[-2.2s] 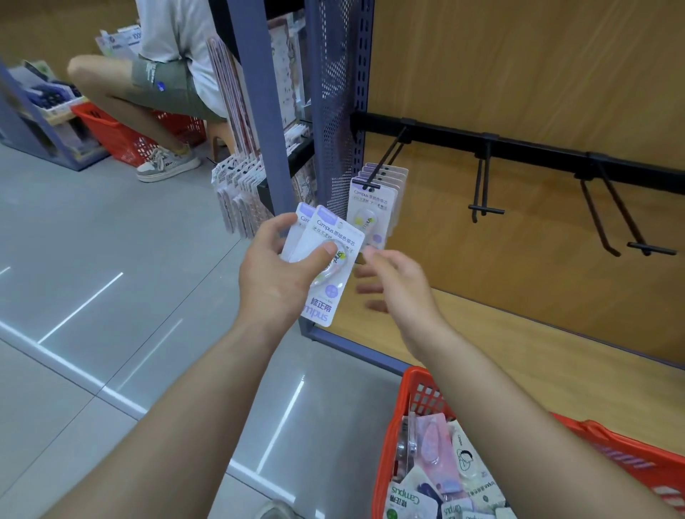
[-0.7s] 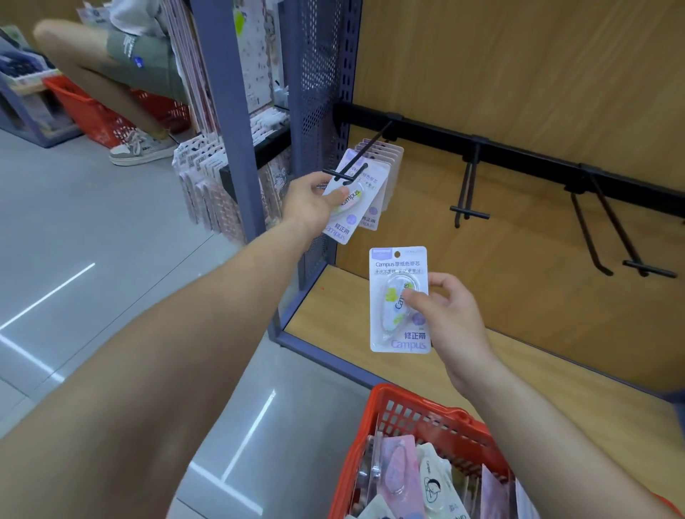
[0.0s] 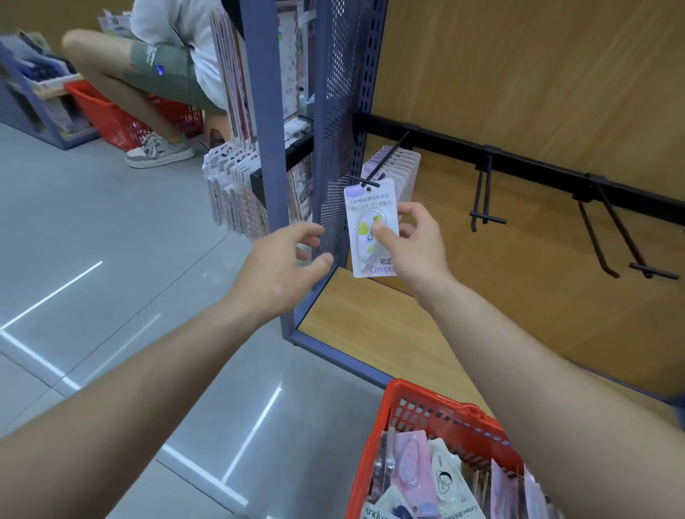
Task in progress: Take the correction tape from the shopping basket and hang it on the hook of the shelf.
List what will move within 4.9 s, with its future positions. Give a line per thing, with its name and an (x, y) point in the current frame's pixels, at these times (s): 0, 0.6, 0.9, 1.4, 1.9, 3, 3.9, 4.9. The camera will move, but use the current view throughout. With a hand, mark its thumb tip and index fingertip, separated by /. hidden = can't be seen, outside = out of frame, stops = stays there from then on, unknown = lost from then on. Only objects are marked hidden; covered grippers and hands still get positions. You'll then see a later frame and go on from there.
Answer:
purple Campus correction tape pack: (372, 228) (372, 210) stops
purple Campus correction tape pack: hidden hidden hidden (393, 454) (413, 451) (347, 414) (396, 430) (536, 430)
purple Campus correction tape pack: hidden hidden hidden hidden hidden (381, 476) (476, 483) (613, 515)
left hand: (328, 254)/(322, 227) (380, 316)/(377, 290) (376, 464)/(378, 409) (365, 490)/(362, 438) (381, 465)/(373, 410) (351, 404)/(358, 402) (408, 417)/(410, 414) (617, 502)/(583, 448)
right hand: (376, 223)/(387, 212) (392, 281)/(410, 276) (435, 437)/(438, 436) (378, 457)/(398, 444) (428, 456)/(430, 451) (373, 462)/(385, 440) (472, 456)/(477, 458) (645, 515)/(623, 480)

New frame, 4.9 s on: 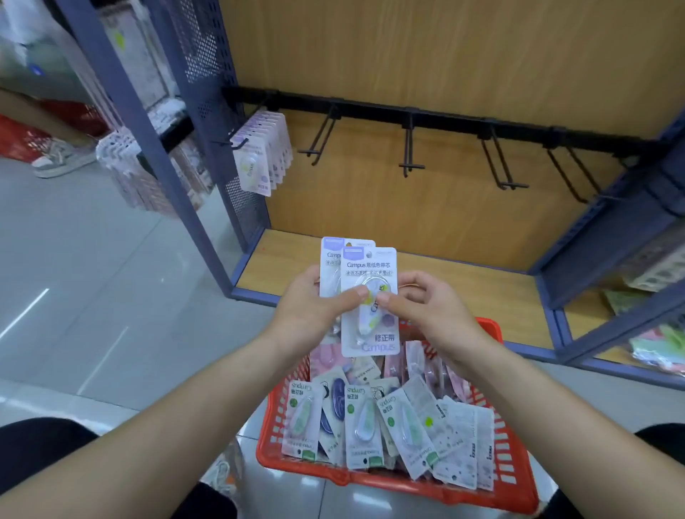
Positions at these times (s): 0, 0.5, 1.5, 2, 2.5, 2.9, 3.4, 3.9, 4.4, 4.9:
purple Campus correction tape pack: (334, 273) (187, 220) (232, 181) (230, 178) (239, 177) (245, 175) stops
purple Campus correction tape pack: (369, 302) (255, 204) hidden hidden hidden hidden hidden hidden hidden hidden
green Campus correction tape pack: hidden hidden hidden hidden hidden (425, 416) (425, 416) (425, 416) (412, 427) (406, 428)
green Campus correction tape pack: (363, 426) (363, 426) (363, 426) (363, 426) (363, 426) (363, 426) (363, 426) (363, 426) (359, 403) (361, 396)
left hand: (364, 292)/(357, 274) (184, 222)/(188, 214) (219, 174)/(223, 156) (219, 172)/(222, 156) (228, 167)/(231, 156) (266, 257)/(251, 242) (358, 403)/(327, 364) (374, 412)/(361, 373) (369, 391)/(357, 361) (380, 399)/(365, 372)
right hand: (374, 292)/(382, 286) (258, 203)/(264, 195) (276, 217)/(289, 211) (280, 229)/(290, 223) (286, 236)/(297, 230) (317, 275)/(328, 266) (404, 380)/(411, 370) (421, 404)/(422, 400) (405, 426)/(413, 389) (398, 416)/(412, 392)

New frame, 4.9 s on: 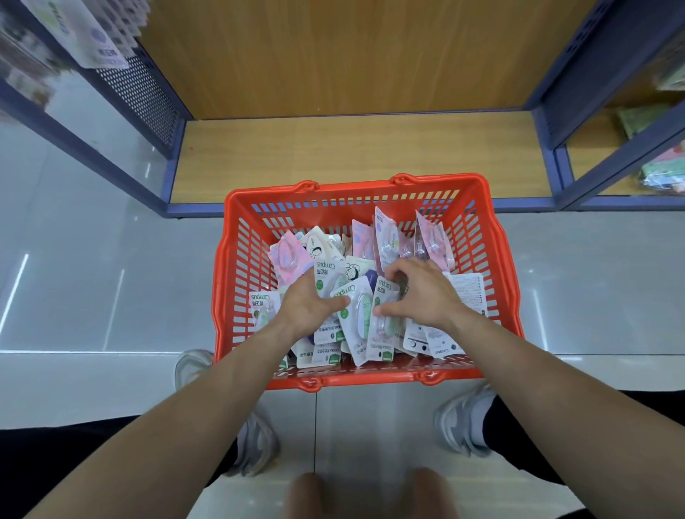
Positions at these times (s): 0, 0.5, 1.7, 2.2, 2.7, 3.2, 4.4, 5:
green Campus correction tape pack: (324, 353) (324, 353) (324, 353) (324, 353) (324, 353) (323, 340) outside outside
green Campus correction tape pack: (384, 319) (355, 304) (382, 295) (383, 295) (379, 282) (395, 270) (357, 97) (315, 126)
green Campus correction tape pack: (356, 319) hidden hidden hidden (358, 247) (379, 228) outside (276, 51)
green Campus correction tape pack: (330, 297) (327, 283) hidden hidden hidden hidden (303, 49) (271, 97)
left hand: (350, 296)/(332, 269) (341, 270)/(331, 267) (386, 315)/(370, 267) (357, 313)/(346, 275) (335, 251)/(345, 238) (340, 311)/(330, 293) (170, 66)/(172, 54) (141, 27)/(144, 10)
right hand: (373, 310)/(387, 280) (342, 285)/(367, 272) (389, 319)/(371, 254) (392, 315)/(399, 256) (374, 298)/(370, 253) (390, 281)/(391, 244) (340, 102)/(343, 64) (306, 138)/(310, 104)

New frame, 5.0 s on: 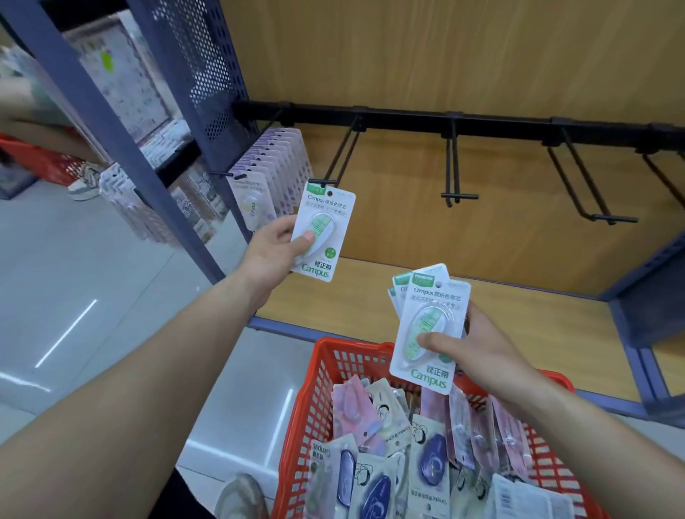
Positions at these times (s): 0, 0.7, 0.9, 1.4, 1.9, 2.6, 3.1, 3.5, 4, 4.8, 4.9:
green Campus correction tape pack: (321, 232) (344, 205) (344, 205) (344, 205) (344, 205) (344, 205) (344, 205) hidden hidden hidden hidden
green Campus correction tape pack: (430, 332) (429, 310) (420, 314) (320, 239) (322, 224) (337, 190) hidden hidden hidden hidden hidden
green Campus correction tape pack: (415, 280) (422, 263) (461, 314) (440, 313) (437, 315) (322, 239) (324, 226) (323, 194) hidden hidden hidden
green Campus correction tape pack: (396, 300) (398, 275) (401, 275) (400, 301) (396, 301) (399, 273) (388, 265) (347, 235) (343, 226) (340, 213) (340, 213)
left hand: (313, 233)/(317, 222) (419, 309)/(402, 296) (410, 314)/(406, 304) (313, 238)/(310, 227) (318, 223)/(301, 220) (319, 248)/(324, 236) (319, 225)/(311, 220) (297, 224)/(285, 218) (304, 253)/(300, 238) (298, 462)/(301, 436) (294, 483)/(297, 456)
right hand: (420, 339)/(426, 309) (416, 319)/(424, 288) (427, 320)/(426, 295) (434, 304)/(425, 298) (433, 308)/(422, 300) (396, 271)/(394, 263) (386, 265)/(394, 254) (350, 237)/(354, 225) (342, 223)/(349, 220) (367, 455)/(373, 451) (358, 473)/(358, 451)

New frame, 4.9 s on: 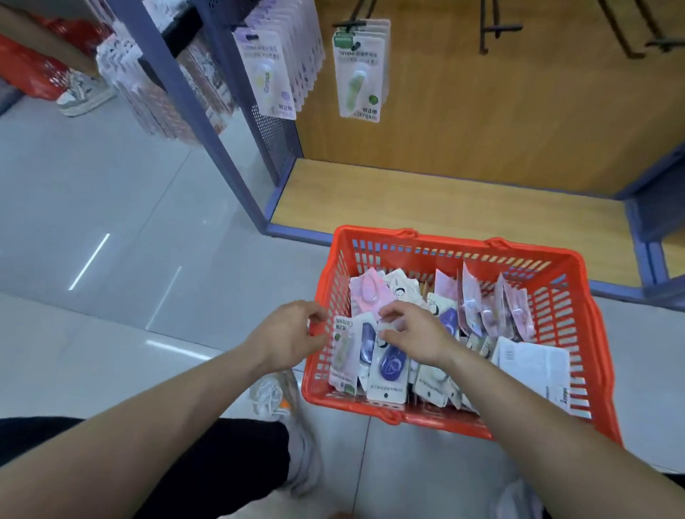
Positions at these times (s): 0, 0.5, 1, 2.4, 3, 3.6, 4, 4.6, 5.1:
blue cartoon correction tape pack: (390, 366) (398, 332) (488, 293) (449, 346) (425, 306) (435, 302) (384, 311) (331, 286) (330, 283)
blue cartoon correction tape pack: (366, 342) (372, 356) (377, 346) (412, 332) (401, 315) (410, 331) (375, 280) (312, 274) (309, 266)
blue cartoon correction tape pack: hidden (381, 383) (381, 383) (381, 383) (381, 383) (381, 383) (381, 383) (378, 383) (395, 328)
left hand: (324, 337)/(325, 319) (372, 318)/(370, 298) (379, 344)/(372, 307) (427, 321)/(423, 310) (421, 296)/(414, 285) (436, 314)/(420, 293) (398, 324)/(383, 304) (335, 290)/(317, 280) (333, 282)/(317, 280)
right hand: (379, 334)/(378, 320) (415, 320)/(418, 315) (507, 267)/(505, 271) (454, 335)/(458, 322) (454, 315)/(459, 307) (457, 303)/(463, 275) (404, 296)/(414, 270) (379, 387)/(385, 365) (399, 338)/(410, 336)

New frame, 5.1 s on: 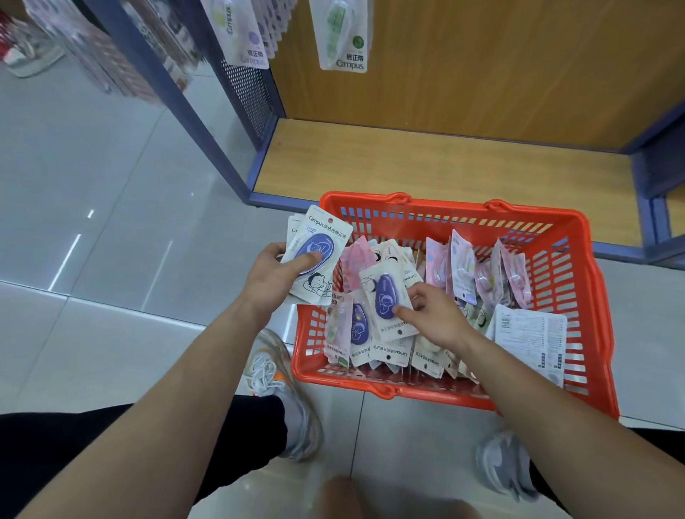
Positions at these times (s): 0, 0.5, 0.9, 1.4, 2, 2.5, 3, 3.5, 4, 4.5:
blue cartoon correction tape pack: (318, 255) (315, 254) (313, 253) (312, 253) (332, 261) (319, 262) (329, 258) (334, 251) (427, 264) (426, 246)
blue cartoon correction tape pack: (294, 238) (294, 235) (292, 235) (291, 235) (308, 241) (295, 239) (303, 236) (308, 229) (394, 238) (391, 214)
blue cartoon correction tape pack: (387, 300) (369, 317) (356, 314) (358, 305) (416, 287) (374, 305) (376, 321) (412, 292) (546, 249) (505, 253)
left hand: (319, 254)/(303, 252) (316, 253)/(303, 251) (315, 251)/(305, 251) (313, 251)/(304, 251) (335, 263)/(317, 259) (323, 262)/(300, 257) (331, 259)/(310, 254) (338, 252)/(321, 250) (443, 273)/(436, 263) (438, 256)/(429, 236)
right hand: (391, 309)/(403, 307) (368, 322)/(371, 312) (350, 322)/(352, 311) (354, 315)/(353, 302) (418, 284)/(424, 272) (371, 304)/(385, 285) (371, 310)/(388, 284) (408, 271)/(420, 248) (560, 229)/(589, 208) (500, 256)/(527, 221)

